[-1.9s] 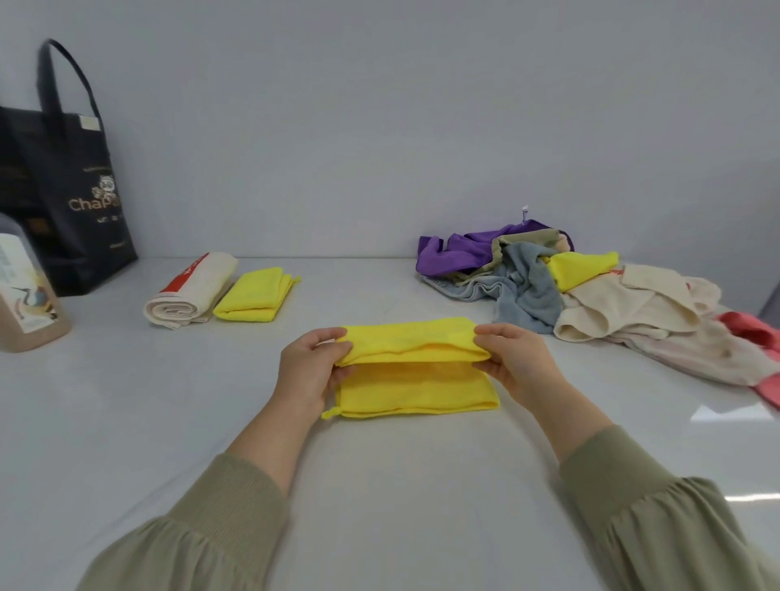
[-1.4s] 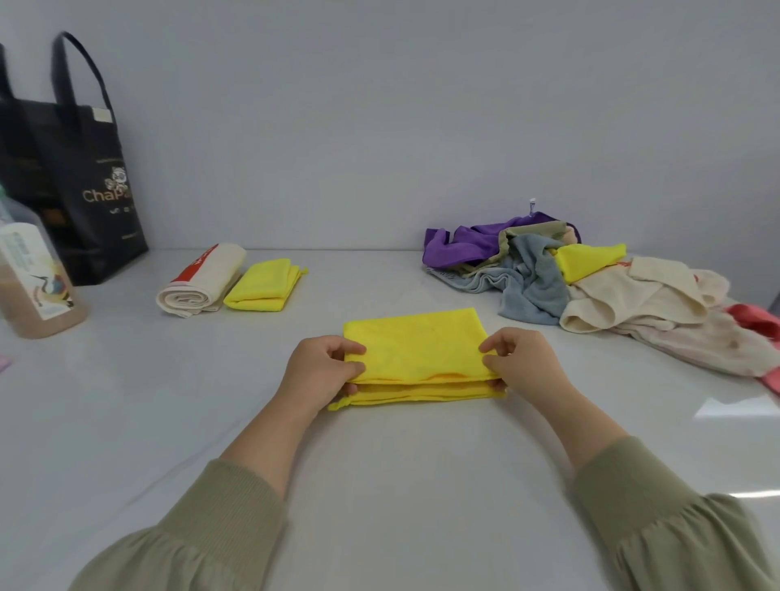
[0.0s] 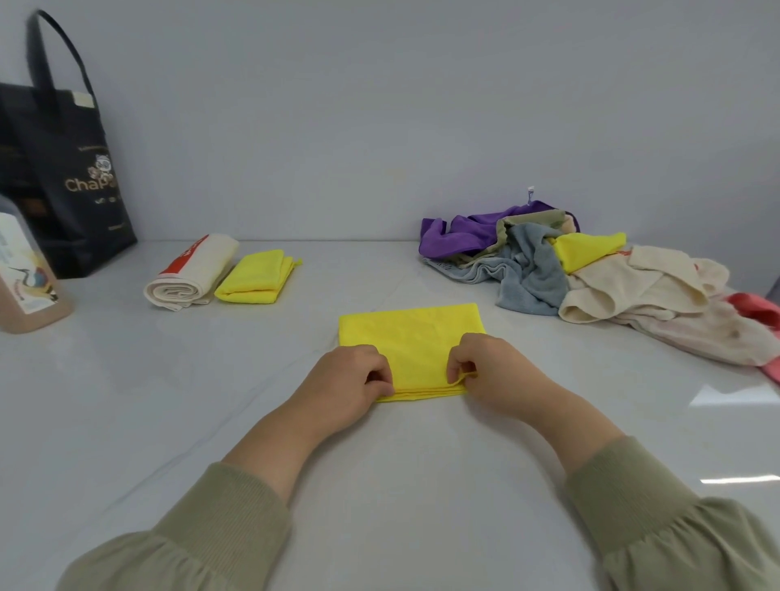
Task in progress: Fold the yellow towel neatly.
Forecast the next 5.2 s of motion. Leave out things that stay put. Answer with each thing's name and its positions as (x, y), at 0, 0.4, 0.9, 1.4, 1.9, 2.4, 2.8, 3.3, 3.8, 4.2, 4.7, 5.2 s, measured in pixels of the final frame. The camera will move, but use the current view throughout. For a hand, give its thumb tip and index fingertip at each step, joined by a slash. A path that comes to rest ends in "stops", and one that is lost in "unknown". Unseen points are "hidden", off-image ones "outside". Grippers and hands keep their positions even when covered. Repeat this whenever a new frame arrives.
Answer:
yellow towel: (414, 350) (418, 352) (418, 386) (431, 389) (417, 388) (409, 383) (410, 379) (446, 395) (443, 400) (467, 420) (458, 440) (464, 457)
left hand: (390, 380)/(389, 384) (405, 361)/(397, 356) (418, 375)/(405, 338) (415, 381)/(398, 342) (375, 343)/(373, 314) (416, 383)/(399, 341) (416, 381)/(396, 340) (403, 350)/(402, 378) (396, 380)/(402, 352) (416, 374)/(393, 413) (414, 349)/(380, 310) (395, 373)/(376, 383)
right hand: (476, 377)/(449, 379) (458, 359)/(452, 365) (429, 364)/(423, 337) (458, 353)/(467, 330) (479, 368)/(459, 353) (497, 346)/(487, 349) (436, 364)/(447, 334) (487, 338)/(505, 289) (433, 365)/(441, 334) (494, 358)/(515, 356) (451, 346)/(449, 341) (471, 381)/(493, 380)

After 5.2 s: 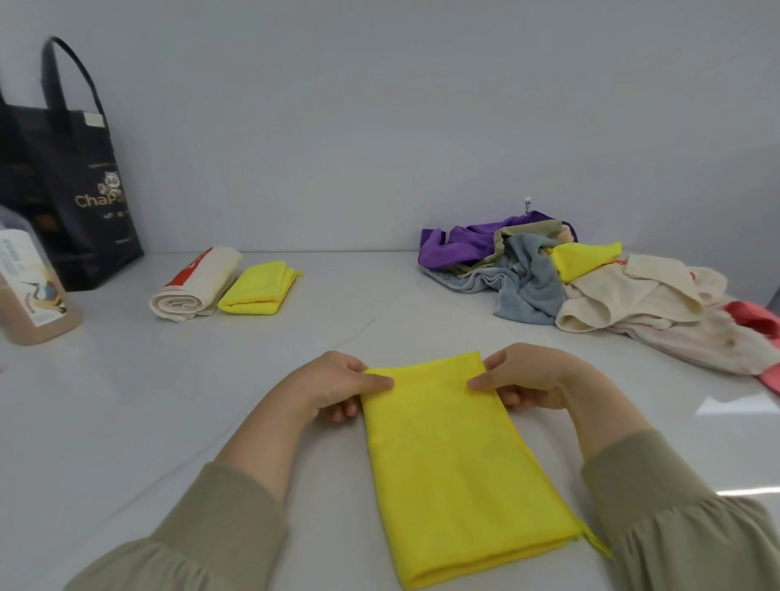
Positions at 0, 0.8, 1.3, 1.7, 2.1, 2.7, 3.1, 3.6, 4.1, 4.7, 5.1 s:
yellow towel: (461, 465) (431, 405) (426, 373) (425, 378) (428, 393) (426, 384) (433, 384) (432, 385) (432, 387) (426, 392) (434, 393)
left hand: (392, 382)/(373, 393) (366, 353)/(369, 348) (361, 344)/(366, 347) (367, 353)/(373, 348) (384, 359)/(384, 377) (370, 385)/(387, 377) (416, 407)/(405, 393) (412, 409)/(399, 395) (419, 378)/(410, 348) (409, 393)/(398, 352) (417, 407)/(398, 335)
right hand: (467, 390)/(488, 389) (467, 345)/(461, 343) (478, 341)/(463, 335) (475, 352)/(471, 351) (459, 351)/(463, 363) (470, 385)/(462, 374) (473, 383)/(459, 375) (474, 385)/(454, 386) (448, 375)/(478, 397) (445, 376)/(444, 347) (452, 378)/(461, 361)

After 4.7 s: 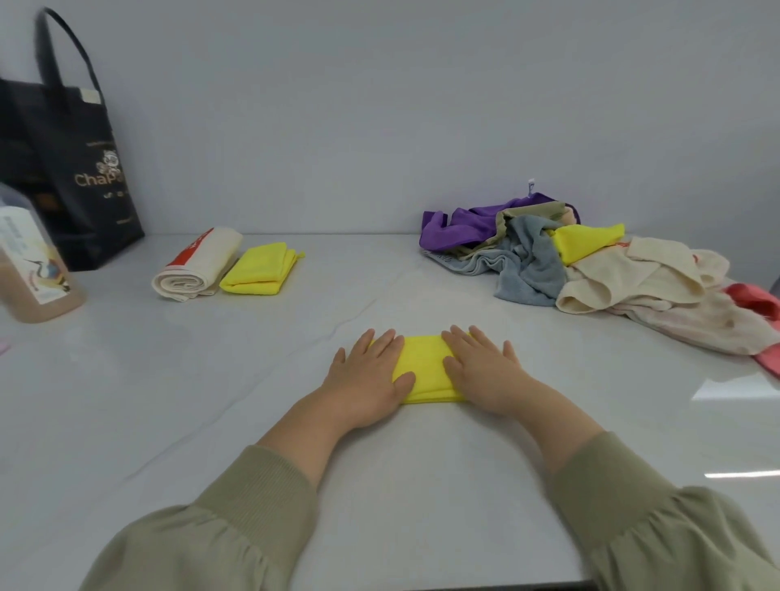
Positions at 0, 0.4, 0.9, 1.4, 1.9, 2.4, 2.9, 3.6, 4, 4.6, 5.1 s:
yellow towel: (427, 369) (436, 370) (421, 370) (404, 331) (337, 293) (266, 212) (261, 256) stops
left hand: (410, 371)/(399, 332) (417, 384)/(399, 315) (409, 363)/(407, 356) (395, 334)/(386, 329) (290, 308)/(291, 285) (228, 293)/(237, 283) (233, 289)/(236, 262) (270, 295)/(267, 262) (370, 322)/(363, 299) (453, 334)/(443, 311) (450, 328)/(439, 305)
right hand: (446, 355)/(444, 327) (453, 356)/(462, 341) (457, 332)/(453, 353) (415, 328)/(406, 320) (350, 287)/(347, 277) (281, 209)/(277, 200) (271, 248)/(278, 255) (311, 267)/(314, 260) (415, 294)/(413, 284) (562, 310)/(562, 296) (559, 264)/(564, 259)

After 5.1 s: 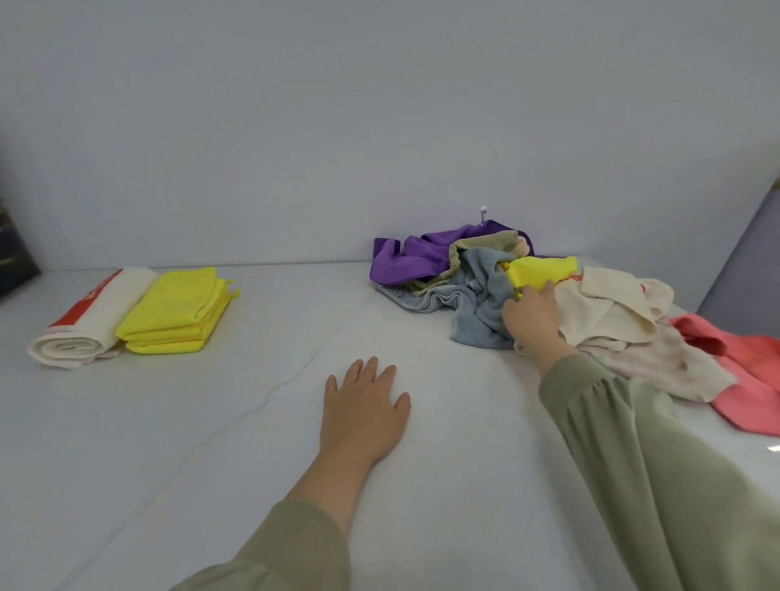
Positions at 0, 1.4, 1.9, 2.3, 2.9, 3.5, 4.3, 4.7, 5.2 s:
yellow towel: (540, 272) (521, 246) (398, 383) (381, 445) (328, 423) (342, 415) (357, 390) (377, 443) (384, 429)
left hand: (402, 387)/(390, 357) (401, 388)/(390, 358) (340, 356)/(338, 341) (357, 418)/(350, 402) (330, 402)/(325, 383) (323, 416)/(324, 419) (225, 380)/(201, 349) (318, 406)/(306, 418) (313, 426)/(287, 369)
right hand: (515, 303)/(519, 295) (494, 246)/(490, 260) (433, 318)/(433, 285) (379, 422)/(394, 424) (343, 412)/(353, 402) (367, 387)/(383, 389) (434, 347)/(454, 319) (398, 452)/(419, 476) (451, 357)/(441, 358)

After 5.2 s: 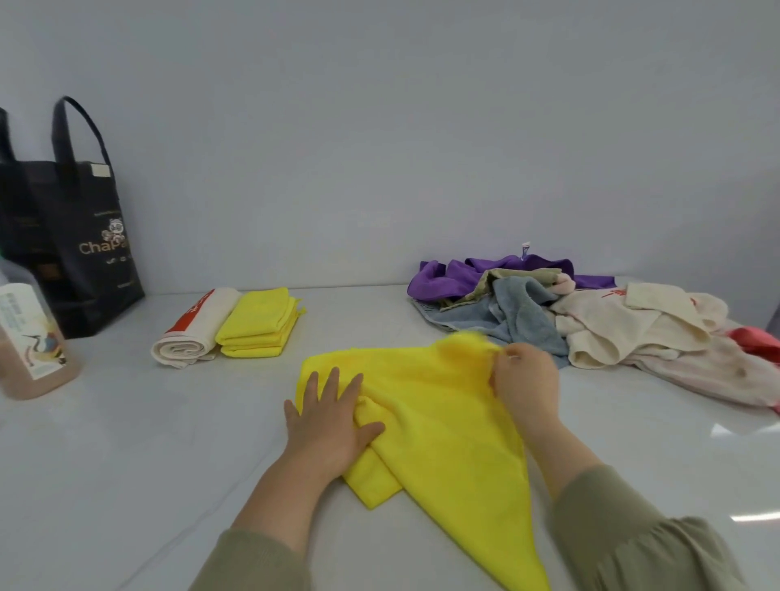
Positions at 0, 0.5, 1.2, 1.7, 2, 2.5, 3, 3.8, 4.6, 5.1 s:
yellow towel: (439, 433) (439, 436) (434, 469) (427, 494) (426, 500) (428, 479) (441, 474) (479, 328) (411, 336) (411, 365)
left hand: (381, 417)/(356, 368) (360, 408)/(342, 363) (382, 404)/(385, 401) (392, 435)/(393, 379) (386, 409)/(404, 397) (339, 374)/(333, 392) (355, 340)/(352, 359) (213, 39)/(212, 32) (316, 267)/(328, 270) (302, 394)/(320, 379)
right hand: (504, 358)/(494, 360) (446, 436)/(455, 423) (440, 399)/(445, 389) (420, 438)/(423, 424) (416, 429)/(431, 429) (498, 384)/(486, 379) (487, 352)/(476, 340) outside (504, 253)/(490, 255) (523, 397)/(504, 393)

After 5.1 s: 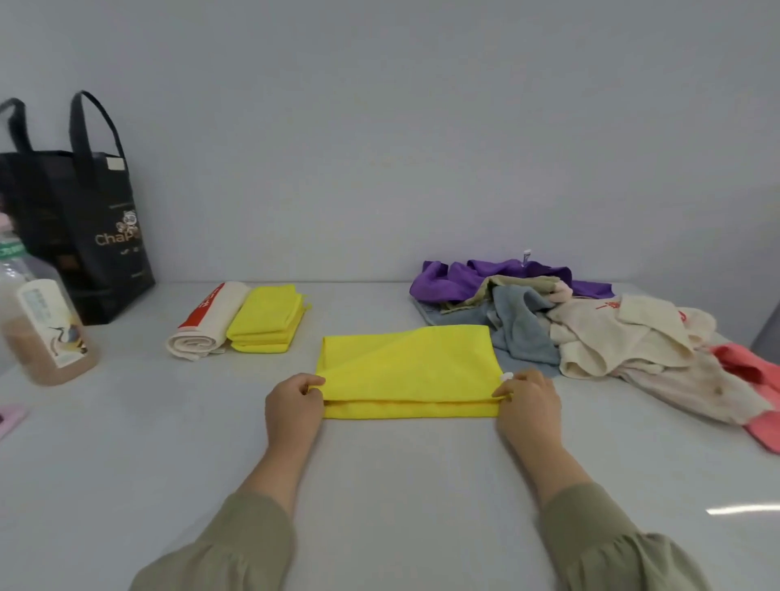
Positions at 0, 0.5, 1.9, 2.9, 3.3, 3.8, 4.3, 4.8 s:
yellow towel: (411, 372) (412, 408) (408, 418) (415, 423) (417, 421) (410, 480) (440, 478) (434, 489)
left hand: (309, 396)/(326, 381) (349, 451)/(354, 472) (370, 469)/(377, 454) (391, 421)/(379, 434) (413, 453)/(392, 415) (404, 413)/(409, 411) (396, 419)/(377, 418) (398, 408)/(385, 379)
right hand: (514, 406)/(497, 401) (515, 400)/(505, 399) (441, 465)/(429, 448) (504, 420)/(496, 431) (479, 430)/(484, 399) (469, 416)/(453, 399) (469, 388)/(462, 384) (419, 403)/(419, 377)

